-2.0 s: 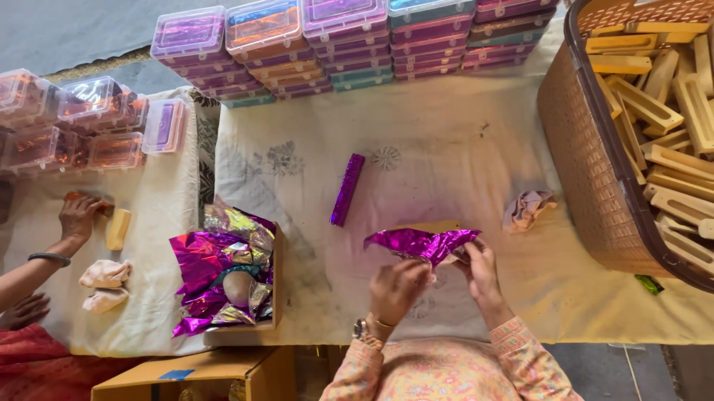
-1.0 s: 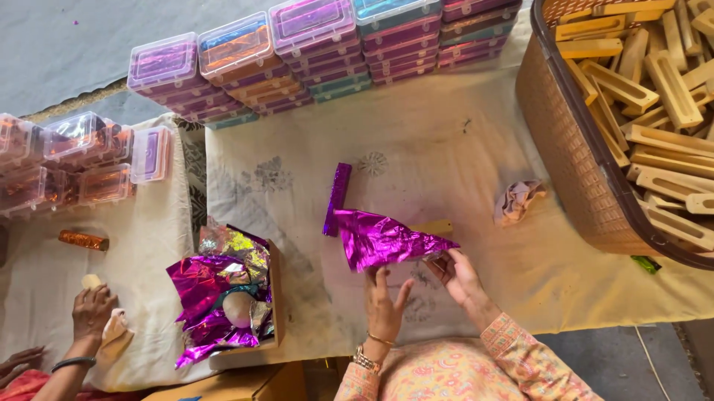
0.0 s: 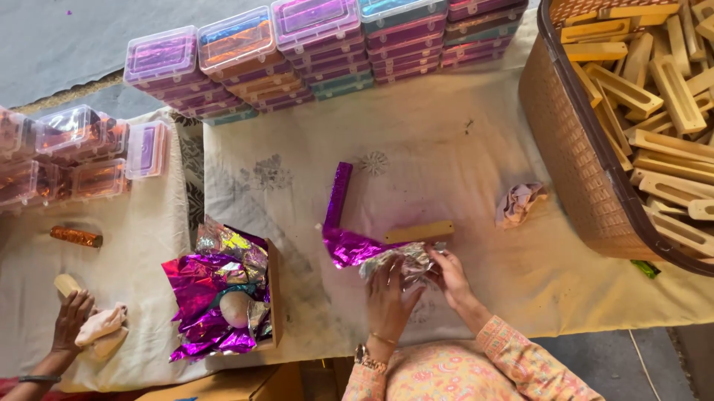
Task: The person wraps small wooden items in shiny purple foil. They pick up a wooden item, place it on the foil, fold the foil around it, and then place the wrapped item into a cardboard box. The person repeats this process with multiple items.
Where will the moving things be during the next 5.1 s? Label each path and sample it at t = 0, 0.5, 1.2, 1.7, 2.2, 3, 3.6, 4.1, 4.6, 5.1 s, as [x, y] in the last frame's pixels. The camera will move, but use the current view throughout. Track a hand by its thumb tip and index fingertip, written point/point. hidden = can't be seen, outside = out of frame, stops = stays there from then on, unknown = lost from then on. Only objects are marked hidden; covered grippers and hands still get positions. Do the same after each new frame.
purple and silver foil sheet: [379, 254] [341, 256] [400, 226] [404, 213] [404, 218] stops
slotted wooden block: [419, 232] [412, 238] [471, 244] [402, 236] [411, 229] [403, 251] [417, 257] [420, 252] stops
left hand: [420, 287]/[398, 258] [348, 286]/[341, 275] [414, 259]/[422, 233] [438, 283]/[431, 257] [427, 288]/[420, 256] [400, 273]/[399, 266] [400, 269]/[390, 240] [400, 263]/[393, 247] [402, 261]/[394, 242] [408, 272]/[399, 245]
right hand: [433, 252]/[426, 247] [421, 249]/[422, 220] [477, 258]/[484, 240] [416, 248]/[415, 229] [424, 240]/[421, 220] [425, 262]/[410, 237] [444, 262]/[434, 240] [443, 256]/[441, 237] [433, 263]/[435, 232] [436, 261]/[429, 236]

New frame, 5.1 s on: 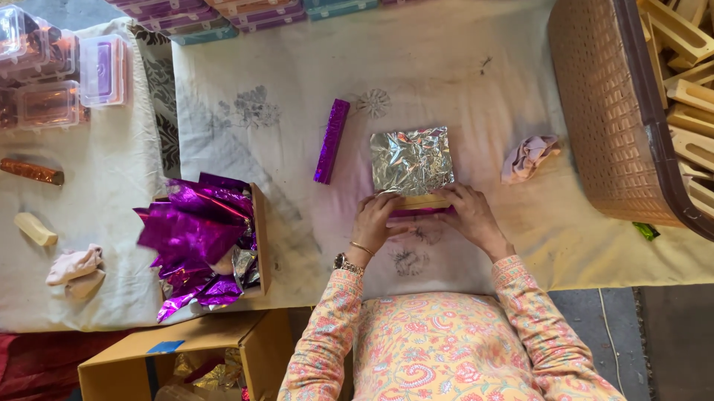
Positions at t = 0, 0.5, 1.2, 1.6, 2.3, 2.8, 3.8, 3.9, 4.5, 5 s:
left hand: [408, 226]/[401, 198] [400, 213]/[397, 198] [407, 215]/[401, 198] [411, 211]/[410, 199] [410, 211]/[408, 189] [409, 211]/[412, 183] [386, 212]/[380, 195] [385, 212]/[377, 196] [385, 198]/[376, 197] [368, 195]/[361, 189]
right hand: [439, 217]/[434, 189] [435, 211]/[432, 191] [434, 203]/[431, 191] [433, 201]/[434, 182] [429, 207]/[420, 189] [439, 208]/[429, 185] [446, 207]/[447, 184] [447, 206]/[447, 185] [446, 196]/[451, 177] [446, 195]/[457, 180]

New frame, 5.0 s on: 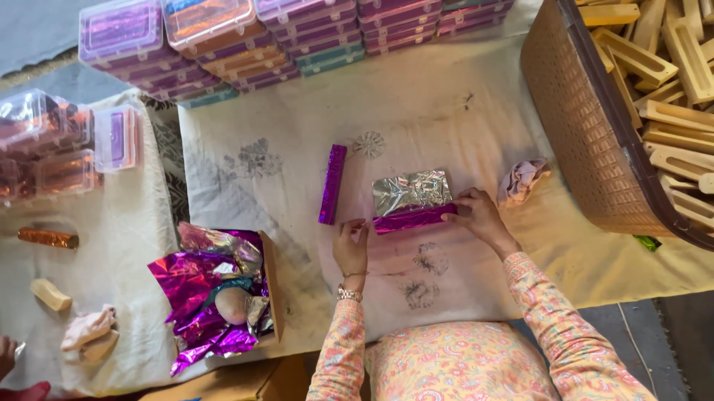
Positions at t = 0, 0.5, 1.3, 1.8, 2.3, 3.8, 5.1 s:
purple and silver foil sheet: [414, 203] [412, 196] [413, 215] [412, 220] [414, 221] [421, 225] [413, 222]
left hand: [369, 225]/[362, 221] [403, 225]/[402, 208] [401, 226]/[398, 223] [397, 244]/[391, 220] [387, 220]/[382, 209] [407, 226]/[409, 214] [393, 230]/[401, 217]
right hand: [443, 219]/[453, 204] [445, 219]/[430, 200] [438, 225]/[436, 214] [440, 238]/[436, 213] [443, 236]/[436, 214] [440, 230]/[430, 208] [437, 219]/[436, 212]

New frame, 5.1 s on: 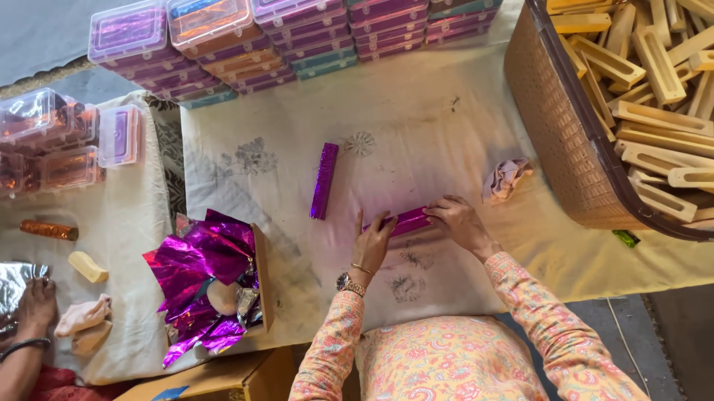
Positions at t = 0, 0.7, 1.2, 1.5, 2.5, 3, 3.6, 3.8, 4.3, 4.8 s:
purple and silver foil sheet: [406, 222] [395, 205] [355, 177] [353, 177] [347, 174] [344, 174] [341, 174] [339, 175] [337, 160] [337, 160]
left hand: [387, 229]/[395, 217] [378, 227]/[377, 208] [353, 203]/[339, 182] [349, 202]/[338, 190] [343, 195]/[329, 185] [334, 195]/[330, 190] [351, 197]/[303, 173] [343, 197]/[301, 173] [347, 196]/[307, 180] [361, 256]/[352, 242]
right hand: [429, 219]/[428, 211] [444, 205]/[453, 185] [444, 208]/[450, 191] [445, 208]/[450, 191] [446, 207]/[451, 191] [446, 207]/[451, 190] [445, 206]/[451, 190] [446, 208]/[451, 192] [448, 206]/[455, 193] [462, 192]/[466, 177]

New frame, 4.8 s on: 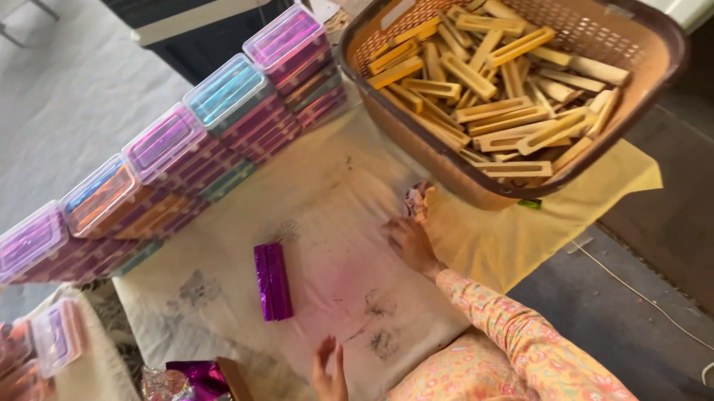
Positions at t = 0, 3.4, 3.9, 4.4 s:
crumpled pink cloth: [417, 200] hidden hidden [365, 285]
slotted wooden block: hidden hidden [502, 87] [536, 48]
right hand: [388, 245]/[384, 231] [505, 85]/[514, 81] [499, 105]/[508, 84] [529, 43]/[526, 34]

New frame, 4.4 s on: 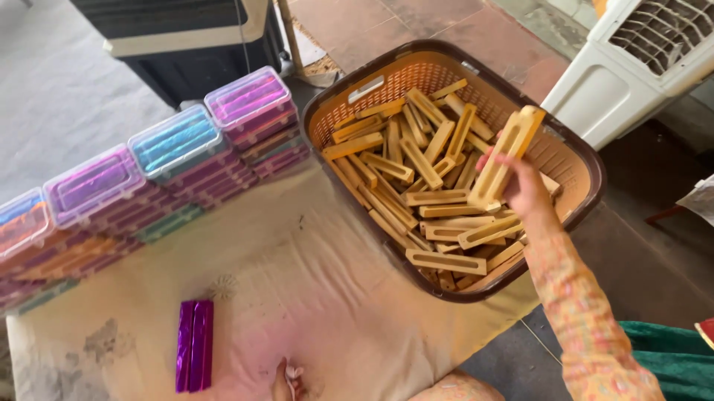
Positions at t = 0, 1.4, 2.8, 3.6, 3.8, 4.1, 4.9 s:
crumpled pink cloth: [295, 380] outside [331, 353] [339, 348] [342, 349] [338, 349] [346, 367]
slotted wooden block: [500, 159] [243, 379] [234, 387] stops
slotted wooden block: [514, 156] [272, 376] [285, 370] stops
left hand: [283, 369]/[296, 384] outside outside/[268, 400] outside outside outside outside/[249, 399]
right hand: [493, 158]/[492, 142] outside/[247, 368] [339, 360]/[330, 356] [346, 354]/[338, 349] [348, 352]/[341, 350] [347, 356]/[339, 353] [358, 377]/[349, 362]

